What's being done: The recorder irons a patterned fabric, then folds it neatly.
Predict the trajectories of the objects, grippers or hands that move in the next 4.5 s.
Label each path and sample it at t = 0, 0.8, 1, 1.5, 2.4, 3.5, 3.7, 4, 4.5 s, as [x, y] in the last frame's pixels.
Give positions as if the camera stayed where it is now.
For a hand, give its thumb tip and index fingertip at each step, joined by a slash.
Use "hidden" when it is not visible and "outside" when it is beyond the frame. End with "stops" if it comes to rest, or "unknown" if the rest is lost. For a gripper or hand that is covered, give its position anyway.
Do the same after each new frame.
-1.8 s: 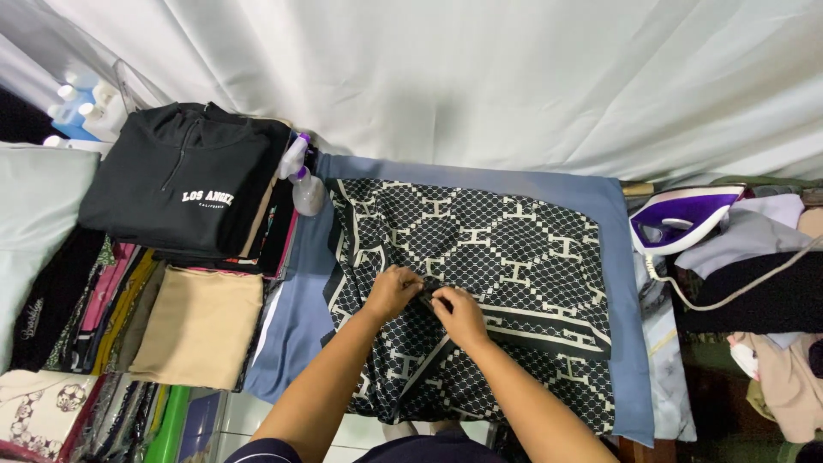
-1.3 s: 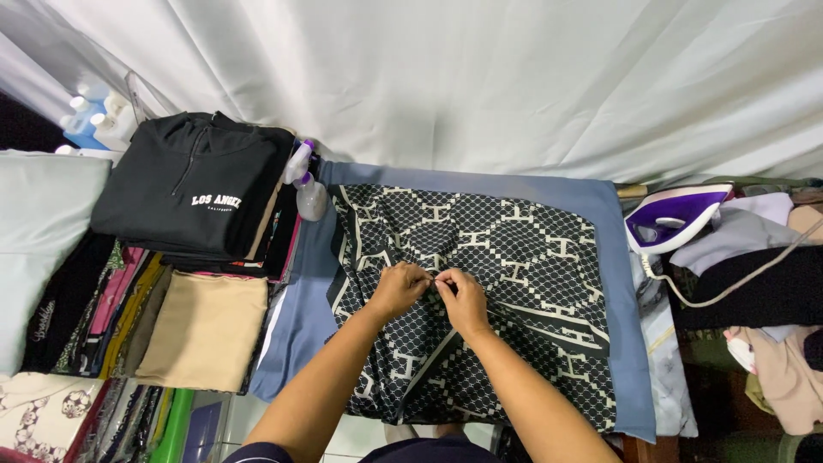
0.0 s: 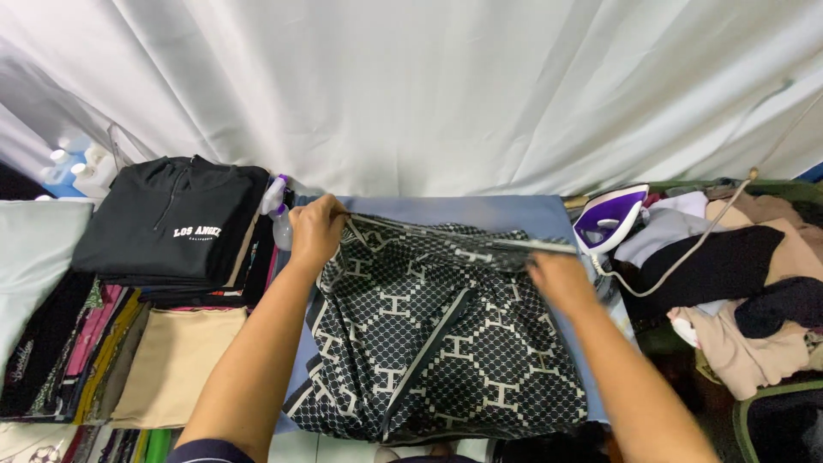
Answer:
black and white patterned fabric: [440, 332] [459, 259] [463, 252] [447, 332] [460, 317] [453, 301] [444, 304] stops
left hand: [341, 217]/[340, 213] [340, 98]/[340, 97] [341, 78]/[340, 77] [337, 246]/[335, 241] [384, 235]/[381, 231] [388, 240]/[381, 231] [356, 246]/[364, 231] [317, 226]/[319, 228] [323, 249]/[322, 251]
right hand: [530, 270]/[534, 264] [659, 98]/[659, 99] [679, 94]/[683, 94] [688, 252]/[686, 245] [570, 233]/[573, 235] [459, 254]/[460, 235] stops

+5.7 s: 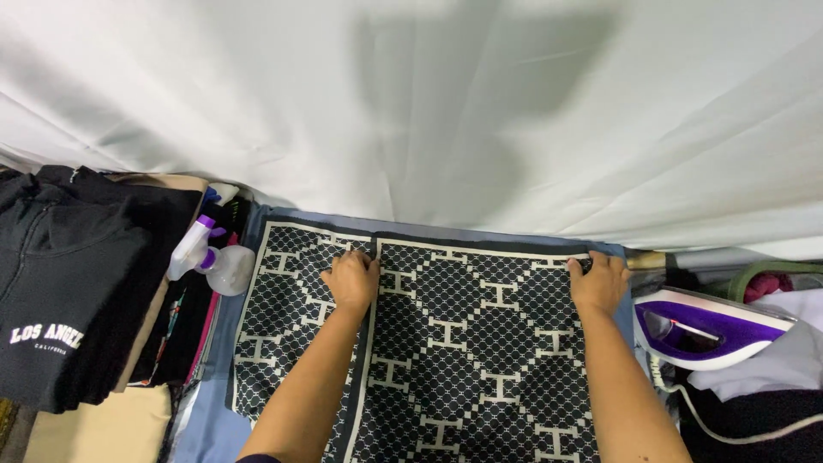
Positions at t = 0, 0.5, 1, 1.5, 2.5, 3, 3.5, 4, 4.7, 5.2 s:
black and white patterned fabric: [424, 354] [408, 354] [413, 370] [420, 375] stops
purple and white iron: [705, 331] [705, 331] [705, 331] [705, 331] [687, 321] [444, 392] [406, 280] [559, 309] [397, 377] [588, 398]
left hand: [376, 264]/[368, 267] [437, 304]/[426, 266] [418, 372]/[410, 332] [427, 375]/[416, 330] [378, 371]/[343, 315] [385, 375]/[341, 312] [387, 379]/[343, 314] [382, 376]/[340, 313] [380, 381]/[340, 309] [379, 375]/[341, 306]
right hand: [569, 260]/[595, 253] [449, 316]/[454, 279] [587, 358]/[608, 338] [507, 368]/[511, 349] [658, 335]/[674, 335] [444, 378]/[459, 356] [400, 254]/[422, 248] [555, 276]/[573, 282] [390, 353]/[412, 338] [586, 354]/[607, 359]

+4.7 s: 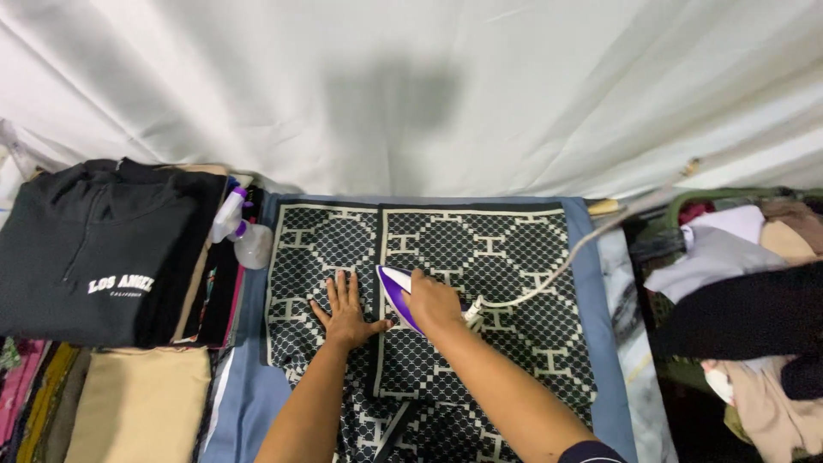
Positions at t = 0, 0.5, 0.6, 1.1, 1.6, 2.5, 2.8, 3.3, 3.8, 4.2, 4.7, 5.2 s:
black and white patterned fabric: [427, 332] [427, 332] [427, 332] [427, 332] [427, 332] [425, 310] [425, 312] [433, 341] [438, 338] [443, 297] [441, 291] [434, 327]
purple and white iron: [411, 301] [565, 300] [583, 298] [648, 246] [655, 256] [648, 245] stops
left hand: [394, 331]/[352, 275] [392, 328]/[352, 274] [392, 328]/[351, 274] [390, 329]/[350, 277] [389, 328]/[350, 275] [377, 231]/[378, 209] [376, 235]/[390, 196] [370, 270]/[376, 253] [370, 250]/[369, 242] [357, 183]/[355, 175] [361, 206]/[350, 171] [302, 367]/[281, 358]
right hand: [402, 295]/[419, 284] [564, 278]/[582, 282] [581, 276]/[601, 281] [644, 254]/[669, 262] [634, 276]/[665, 278] [544, 225]/[551, 214] [548, 235]/[555, 228] [563, 298]/[558, 288] [554, 262]/[555, 251] [546, 188]/[551, 181] [535, 205]/[545, 178] [555, 355]/[587, 334]

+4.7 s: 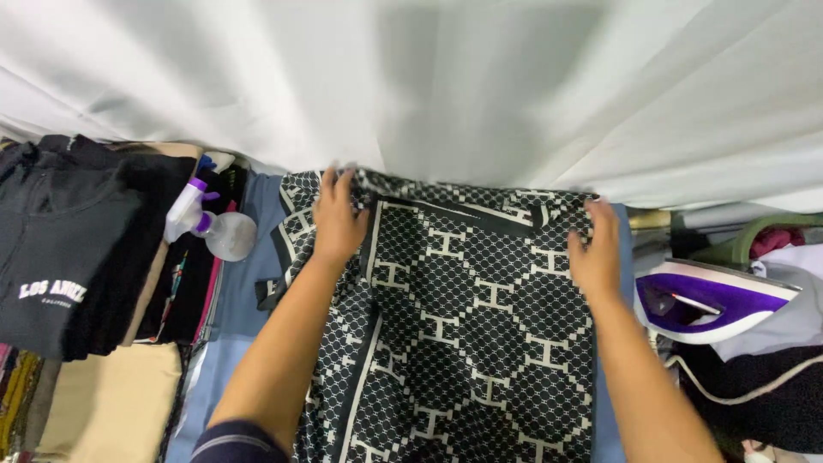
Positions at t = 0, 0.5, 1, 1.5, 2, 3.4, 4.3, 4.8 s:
black and white patterned fabric: [444, 322] [436, 350] [437, 336] [430, 343] [428, 345] [432, 314] stops
purple and white iron: [710, 301] [710, 301] [710, 301] [710, 301] [710, 301] [710, 301] [715, 278] [582, 297]
left hand: [360, 216]/[349, 175] [285, 383]/[265, 370] [326, 414]/[313, 395] [347, 440]/[327, 426] [334, 443]/[324, 413] [448, 270]/[435, 226] [441, 276]/[456, 247] [442, 249]/[453, 202]
right hand: [570, 233]/[588, 202] [568, 413]/[611, 397] [573, 439]/[601, 437] [582, 431]/[601, 431] [583, 440]/[604, 437] [537, 259]/[556, 231] [687, 297]/[710, 295] [581, 290]/[601, 290]

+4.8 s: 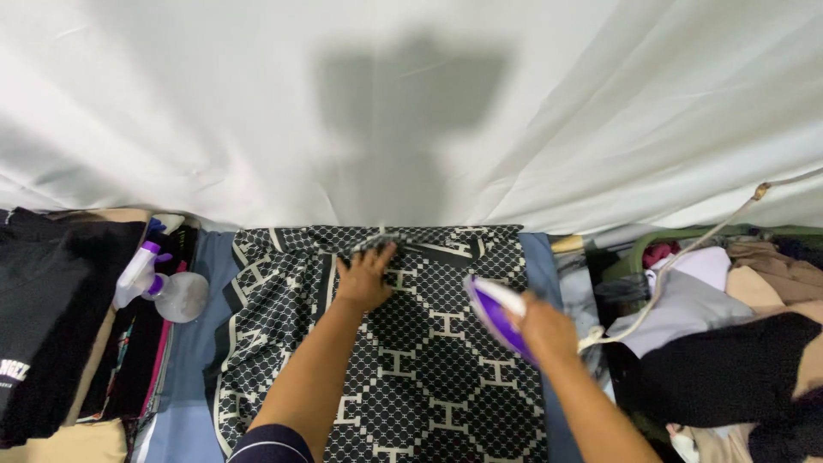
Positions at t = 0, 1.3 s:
black and white patterned fabric: [383, 347] [398, 363]
purple and white iron: [507, 319] [494, 336]
left hand: [386, 288]/[393, 244] [230, 360]/[228, 351]
right hand: [509, 312]/[526, 311] [492, 306]/[514, 312]

